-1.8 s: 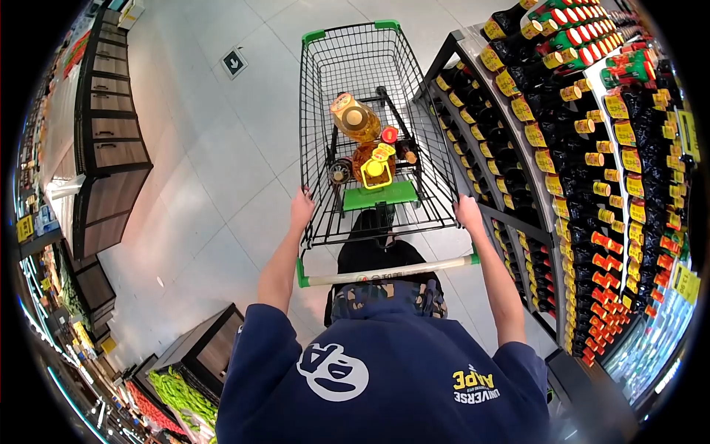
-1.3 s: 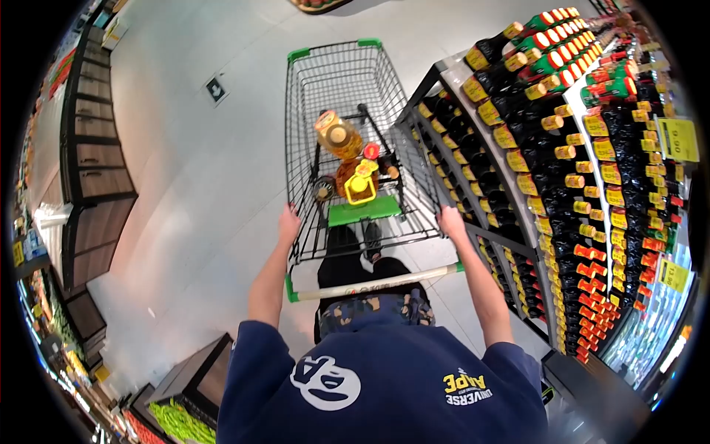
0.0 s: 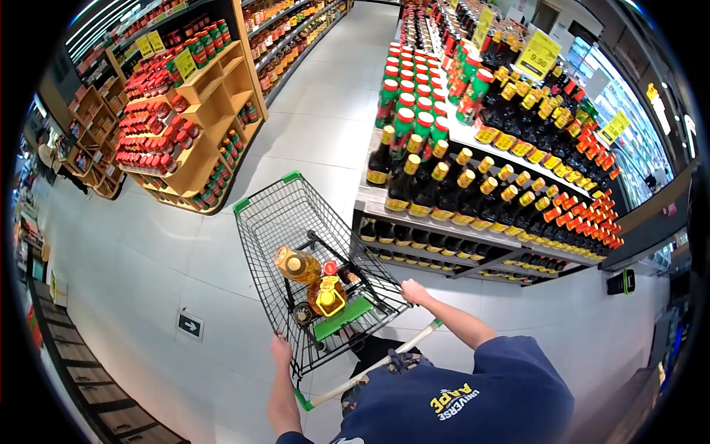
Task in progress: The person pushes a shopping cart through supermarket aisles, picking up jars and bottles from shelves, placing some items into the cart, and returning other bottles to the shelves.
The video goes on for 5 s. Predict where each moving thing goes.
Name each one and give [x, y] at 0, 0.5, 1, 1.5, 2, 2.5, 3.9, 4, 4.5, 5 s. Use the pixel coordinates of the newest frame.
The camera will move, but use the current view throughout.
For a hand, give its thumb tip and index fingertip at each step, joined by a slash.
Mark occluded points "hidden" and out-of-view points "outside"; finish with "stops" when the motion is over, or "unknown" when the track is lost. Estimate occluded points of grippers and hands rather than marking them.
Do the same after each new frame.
wire shopping cart with green trim: [316, 272] [299, 240] [298, 211] [299, 185] [307, 170] [316, 170] [317, 162] [316, 161] [321, 156] [314, 150]
dark soy sauce bottle with yellow label: [347, 274] [347, 274] [347, 274] [347, 274] [347, 274] [347, 274] [341, 223] [341, 227] [344, 220] [349, 209]
left hand: [283, 338]/[280, 333] [256, 286]/[250, 284] [245, 257]/[237, 247] [242, 215]/[238, 205] [247, 182]/[244, 173] [254, 176]/[249, 166] [263, 168]/[258, 158] [263, 168]/[258, 158] [264, 166]/[258, 156] [279, 158]/[277, 143]
right hand: [400, 291]/[404, 290] [378, 271]/[379, 271] [363, 246]/[362, 246] [351, 226]/[351, 227] [341, 209]/[346, 211] [341, 182]/[344, 182] [342, 189]/[350, 188] [341, 190]/[348, 189] [335, 183]/[338, 186] [332, 157]/[338, 165]

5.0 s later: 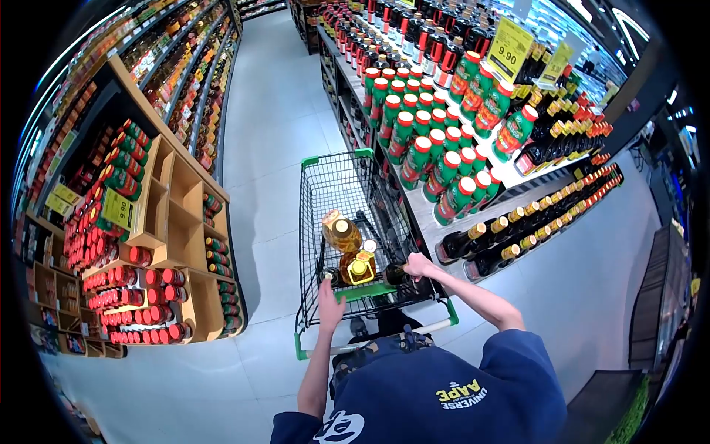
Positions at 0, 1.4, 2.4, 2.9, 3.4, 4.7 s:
dark soy sauce bottle with yellow label: [398, 273] [383, 298] [418, 303] [476, 277] [471, 274] [466, 269]
left hand: [344, 296]/[328, 279] [393, 322]/[394, 313] [432, 333]/[430, 317] [463, 297]/[466, 265] [468, 289]/[463, 261] [464, 287]/[446, 246]
right hand: [406, 268]/[414, 272] [349, 223]/[354, 227] [426, 225]/[434, 232] [512, 239]/[513, 249] [493, 248]/[494, 253] [489, 275]/[488, 266]

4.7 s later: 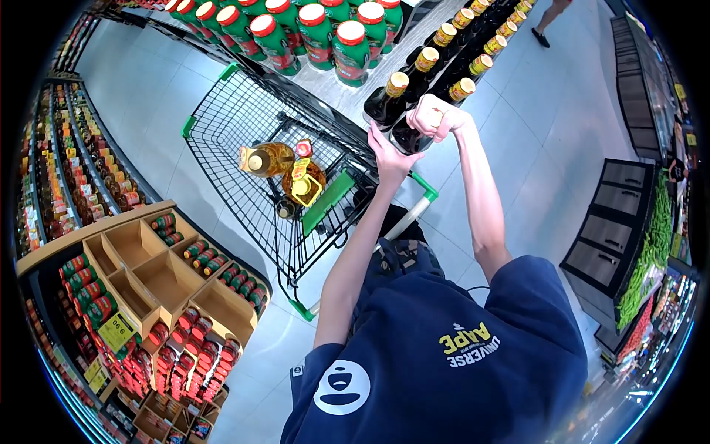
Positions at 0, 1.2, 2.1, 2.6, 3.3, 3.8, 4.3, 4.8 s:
wire shopping cart with green trim: [280, 175] [280, 175] [280, 175] [283, 168] [281, 176] [269, 170] [259, 158] [246, 146]
left hand: [423, 156]/[370, 122] [427, 147]/[369, 119] [356, 176]/[331, 148] [279, 263]/[264, 261] [270, 260]/[267, 261] [262, 256]/[262, 258] [251, 249]/[249, 251] [238, 237]/[236, 239]
right hand: [446, 142]/[438, 128] [427, 104]/[420, 110] [433, 174]/[439, 165] [416, 193]/[420, 179] [405, 191]/[408, 175] [395, 180]/[398, 166] [379, 166]/[386, 153] [359, 148]/[367, 136]

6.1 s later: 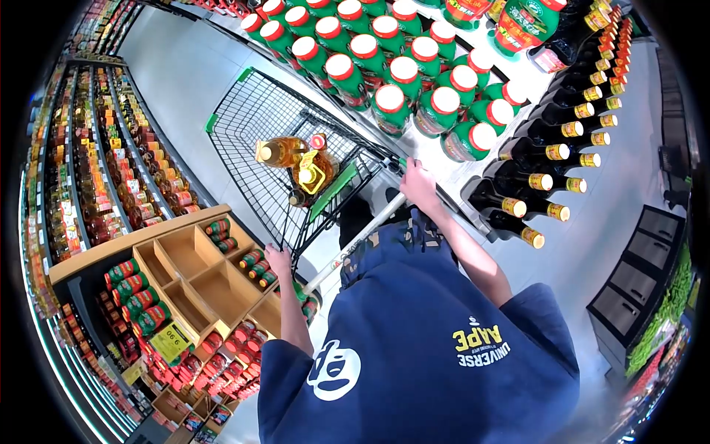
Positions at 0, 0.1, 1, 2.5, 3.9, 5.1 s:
green oyster sauce bottle with red label: [389, 111] [389, 111] [386, 109] [366, 206] [390, 168] [404, 147]
left hand: [283, 247]/[270, 243] [276, 237]/[262, 235] [413, 105]/[389, 90] [272, 207]/[305, 185] [301, 163]/[314, 162] [306, 169]/[297, 143]
right hand: [406, 179]/[410, 164] [406, 178]/[411, 163] [412, 176]/[414, 163] [347, 248]/[339, 232] [346, 187]/[327, 223] [319, 163]/[320, 139]

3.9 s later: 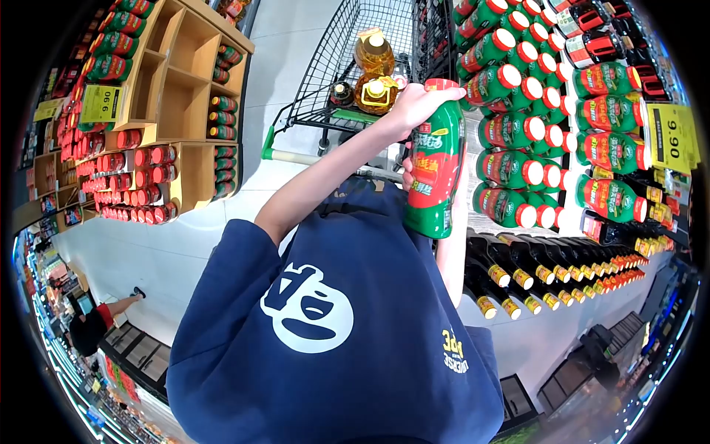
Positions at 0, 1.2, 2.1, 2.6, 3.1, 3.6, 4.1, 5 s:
wire shopping cart with green trim: [366, 78] [366, 78] [373, 67] [379, 69] [383, 67] [380, 68] [376, 67] [362, 44]
green oyster sauce bottle with red label: [435, 161] [433, 122] [406, 113] [404, 113] [388, 133] stops
left hand: [460, 93]/[456, 103] [417, 94]/[436, 74] [298, 101]/[300, 82] [298, 101]/[300, 82] [300, 104]/[298, 87] [299, 115]/[293, 89] [297, 111]/[291, 89] [295, 45]/[293, 51]
right hand: [463, 145]/[413, 146] [419, 101]/[434, 89] [408, 107]/[410, 94] [407, 121]/[412, 113] [395, 124]/[398, 127] [441, 122]/[444, 116] [431, 93]/[454, 81] [423, 58]/[421, 56]

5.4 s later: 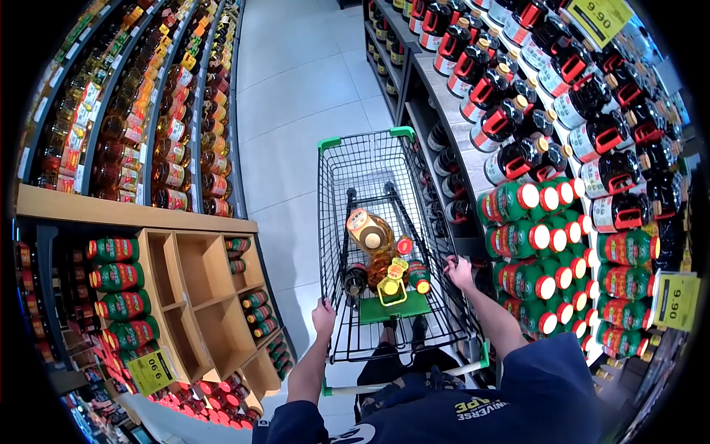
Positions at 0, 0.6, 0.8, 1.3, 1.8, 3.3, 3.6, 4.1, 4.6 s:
wire shopping cart with green trim: [383, 250] [381, 229] [379, 223] [377, 196] [373, 169] [338, 104] [333, 84] [340, 76] [384, 51]
left hand: [328, 298]/[326, 299] [324, 276]/[322, 279] [323, 270]/[321, 272] [321, 241]/[319, 243] [315, 211]/[313, 215] [285, 134]/[283, 140] [281, 116]/[278, 123] [286, 104]/[283, 117] [322, 97]/[312, 86]
right hand: [451, 260]/[448, 259] [449, 244]/[445, 243] [448, 237]/[444, 236] [446, 207]/[442, 207] [437, 180]/[434, 180] [389, 108]/[391, 105] [394, 108]/[401, 98] [405, 111]/[408, 106] [437, 125]/[437, 121]

